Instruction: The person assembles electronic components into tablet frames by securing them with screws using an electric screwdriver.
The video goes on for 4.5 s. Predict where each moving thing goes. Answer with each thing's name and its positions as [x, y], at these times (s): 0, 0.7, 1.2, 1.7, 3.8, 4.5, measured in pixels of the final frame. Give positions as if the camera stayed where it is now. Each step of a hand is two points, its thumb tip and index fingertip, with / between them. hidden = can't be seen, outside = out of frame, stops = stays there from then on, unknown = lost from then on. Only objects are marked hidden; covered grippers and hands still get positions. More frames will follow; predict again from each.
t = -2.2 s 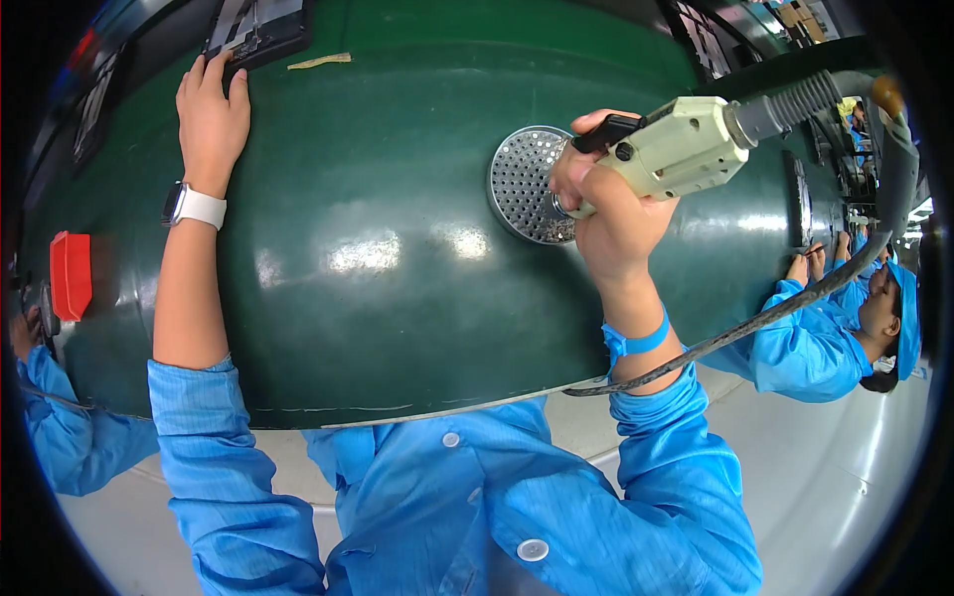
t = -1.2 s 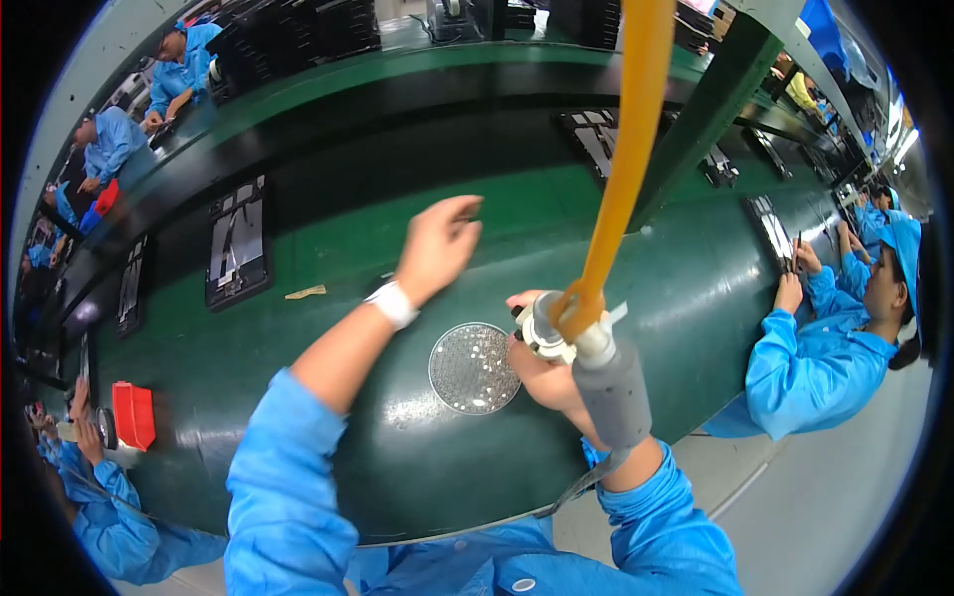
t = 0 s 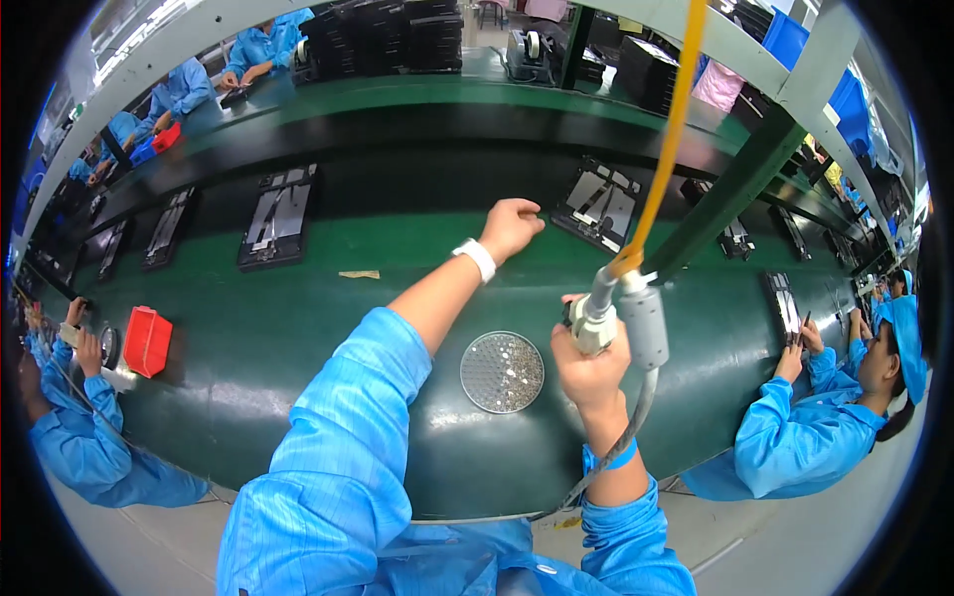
pale green electric screwdriver: [593, 320] [616, 325] [622, 331] [626, 315] [521, 358] [572, 348]
black and silver tablet frame: [599, 204] [611, 202] [434, 257] [395, 340] stops
left hand: [549, 225]/[544, 210] [585, 200]/[582, 189] [381, 291]/[372, 262] [384, 415]/[362, 376] [439, 417]/[437, 409] [436, 419]/[436, 408]
right hand: [564, 331]/[572, 304] [573, 337]/[585, 305] [583, 339]/[593, 311] [570, 325]/[577, 296] [465, 379]/[460, 345] [516, 363]/[515, 330]

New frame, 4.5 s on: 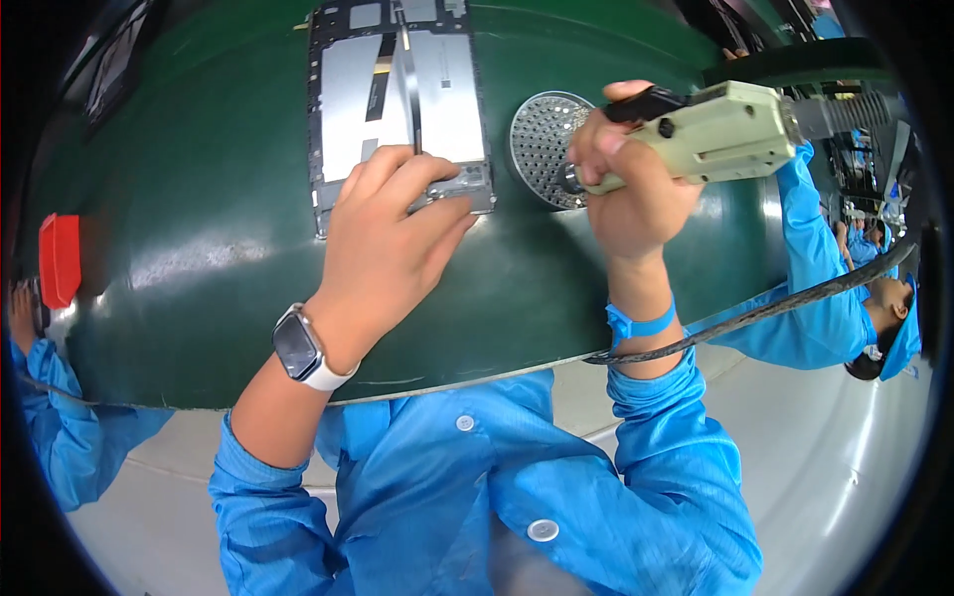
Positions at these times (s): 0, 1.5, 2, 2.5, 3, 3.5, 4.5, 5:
pale green electric screwdriver: [715, 136] [650, 97] [656, 116] [736, 138] [717, 125] [709, 127] [703, 129] [719, 117]
black and silver tablet frame: [398, 107] [404, 110] [409, 101] [409, 102] [417, 102] [420, 97] stops
left hand: [459, 225]/[461, 207] [448, 215]/[445, 183] [456, 214]/[456, 180] [460, 179]/[460, 165] [449, 217]/[459, 190] [445, 220]/[452, 198] [437, 218]/[446, 194] [433, 173]/[433, 165]
right hand: [620, 138]/[616, 88] [536, 126]/[509, 58] [520, 142]/[512, 78] [614, 123]/[611, 56] [587, 124]/[599, 64] [579, 124]/[591, 64] [575, 130]/[580, 71] [577, 112]/[591, 64]

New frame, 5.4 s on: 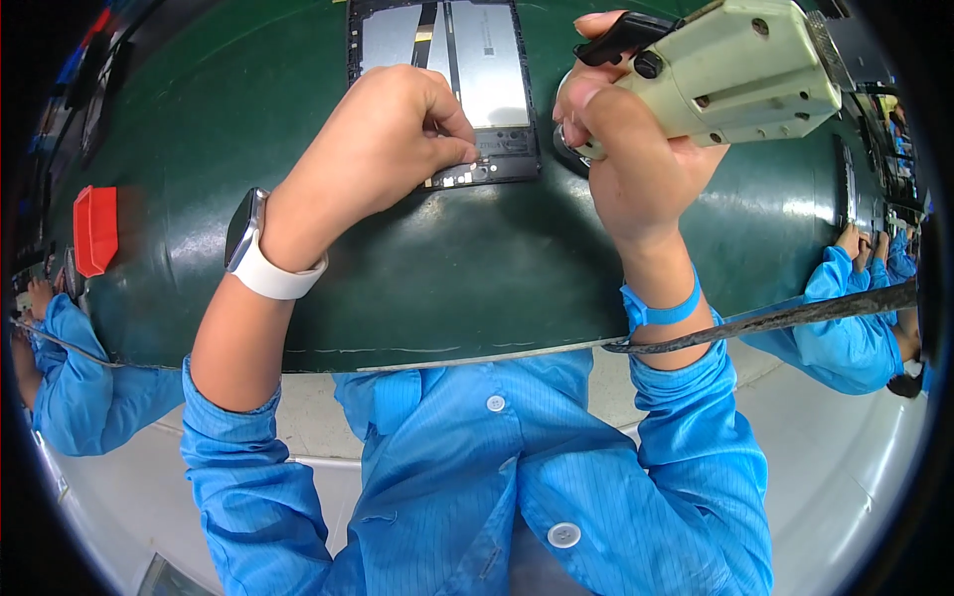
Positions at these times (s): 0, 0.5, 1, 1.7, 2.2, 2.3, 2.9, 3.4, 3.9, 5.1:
pale green electric screwdriver: [730, 77] [718, 61] [715, 54] [781, 69] [775, 88] [779, 91] [718, 126] [676, 102] [673, 79] [723, 88]
black and silver tablet frame: [446, 74] [441, 70] [429, 77] [439, 72] outside outside outside outside outside outside
left hand: [460, 147]/[460, 142] [461, 142]/[459, 133] [465, 134]/[457, 120] [461, 191]/[451, 157] [383, 2]/outside outside outside outside outside [366, 68]/[366, 43]
right hand: [578, 84]/[591, 32] [577, 68]/[575, 12] [579, 65]/[578, 8] [647, 64]/[649, 1] [681, 79]/[671, 34] [682, 79]/[672, 35] [609, 129]/[621, 81] [597, 113]/[608, 70] [649, 79]/[671, 52] [683, 85]/[701, 55]

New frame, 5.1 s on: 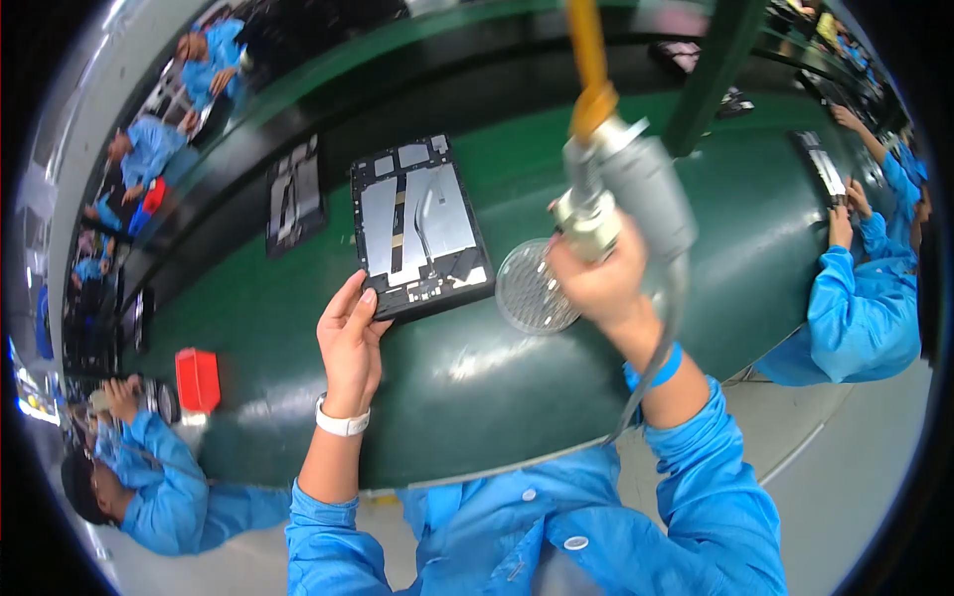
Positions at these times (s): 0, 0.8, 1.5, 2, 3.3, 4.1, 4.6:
pale green electric screwdriver: [589, 221] [619, 204] [620, 209] [608, 230] [504, 291] [609, 249] [613, 247]
black and silver tablet frame: [419, 226] [380, 335] [381, 333] [362, 344] [358, 340] [378, 308] [378, 305]
left hand: [371, 291]/[369, 268] [436, 404]/[447, 391] [449, 382]/[448, 371] [455, 374]/[456, 364] stops
right hand: [559, 238]/[558, 209] [567, 235]/[565, 207] [565, 239]/[561, 212] [553, 258]/[543, 224] [461, 324]/[445, 282] [541, 281]/[539, 243] [548, 281]/[548, 241]

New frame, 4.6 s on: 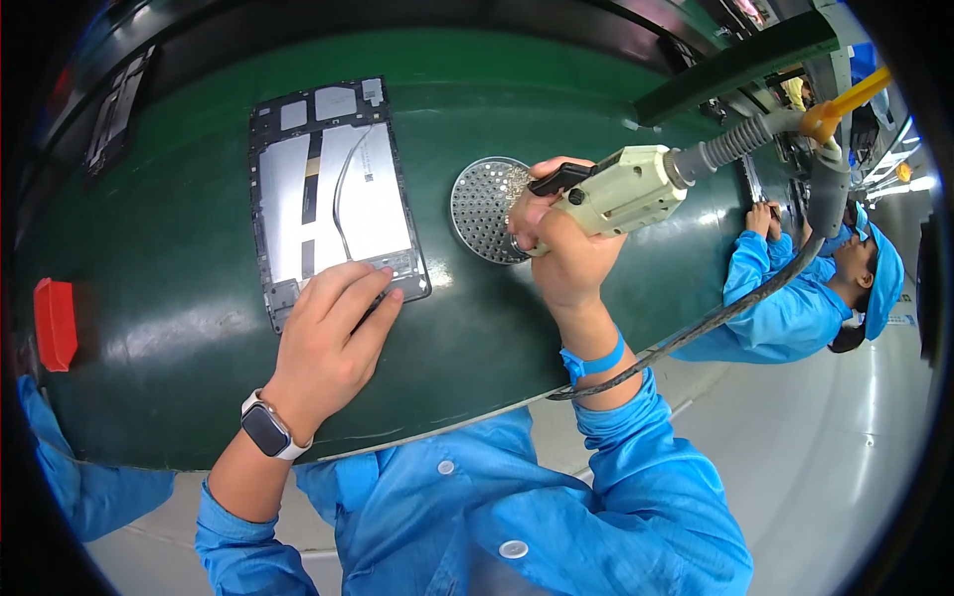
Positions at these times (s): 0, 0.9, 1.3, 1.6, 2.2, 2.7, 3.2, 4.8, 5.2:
pale green electric screwdriver: [626, 191] [536, 213] [531, 223] [521, 221] [517, 234] [535, 224] [484, 229] [593, 188] [613, 165]
black and silver tablet frame: [334, 201] [318, 207] [317, 211] [317, 213] [316, 215] [317, 219] [313, 221] [325, 233] [321, 225]
left hand: [380, 315]/[391, 296] [393, 319]/[388, 305] [392, 315]/[382, 303] [393, 313]/[382, 304] [402, 312]/[383, 305] [397, 326]/[392, 269] [379, 320]/[372, 260] [343, 305]/[348, 292] [369, 307]/[360, 300]
right hand: [536, 209]/[546, 165] [441, 269]/[397, 183] [443, 273]/[398, 181] [440, 275]/[391, 184] [429, 287]/[400, 191] [438, 265]/[416, 175] [394, 268]/[379, 205] [503, 207]/[485, 143] [488, 189]/[503, 124]

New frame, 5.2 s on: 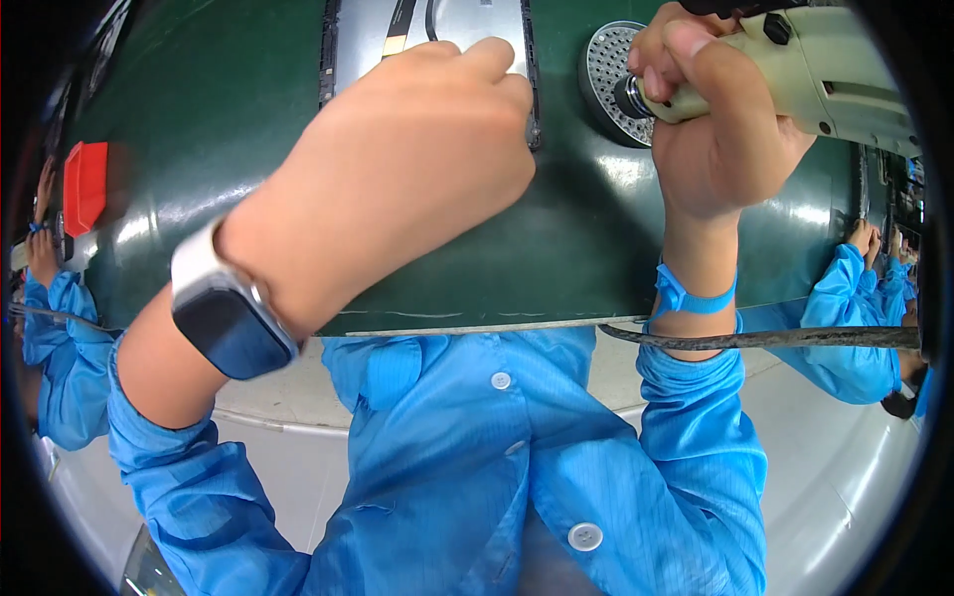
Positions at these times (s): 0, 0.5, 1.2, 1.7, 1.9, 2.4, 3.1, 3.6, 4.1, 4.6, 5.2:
pale green electric screwdriver: [827, 72] [830, 88] [808, 60] [793, 42] [811, 60] [832, 94] [830, 75] [816, 66] [811, 63] [821, 73] [812, 61]
black and silver tablet frame: [432, 37] [433, 31] [425, 25] [400, 28] [405, 31] [418, 42] [416, 40] [414, 46] [410, 43] [417, 35] [404, 41]
left hand: [473, 149]/[462, 139] [434, 118]/[444, 102] [427, 118]/[433, 107] [405, 117]/[402, 103] [419, 119]/[418, 108] [430, 182]/[455, 119] [430, 157]/[436, 126] [429, 167]/[441, 130] [413, 141]/[412, 127] [418, 112]/[420, 106] [415, 108]/[415, 97]
right hand: [683, 29]/outside [716, 60]/outside outside outside outside [686, 11]/outside [686, 37]/[696, 11] [672, 40]/[681, 14] [669, 41]/[672, 12] [678, 40]/[688, 12] [654, 24]/outside

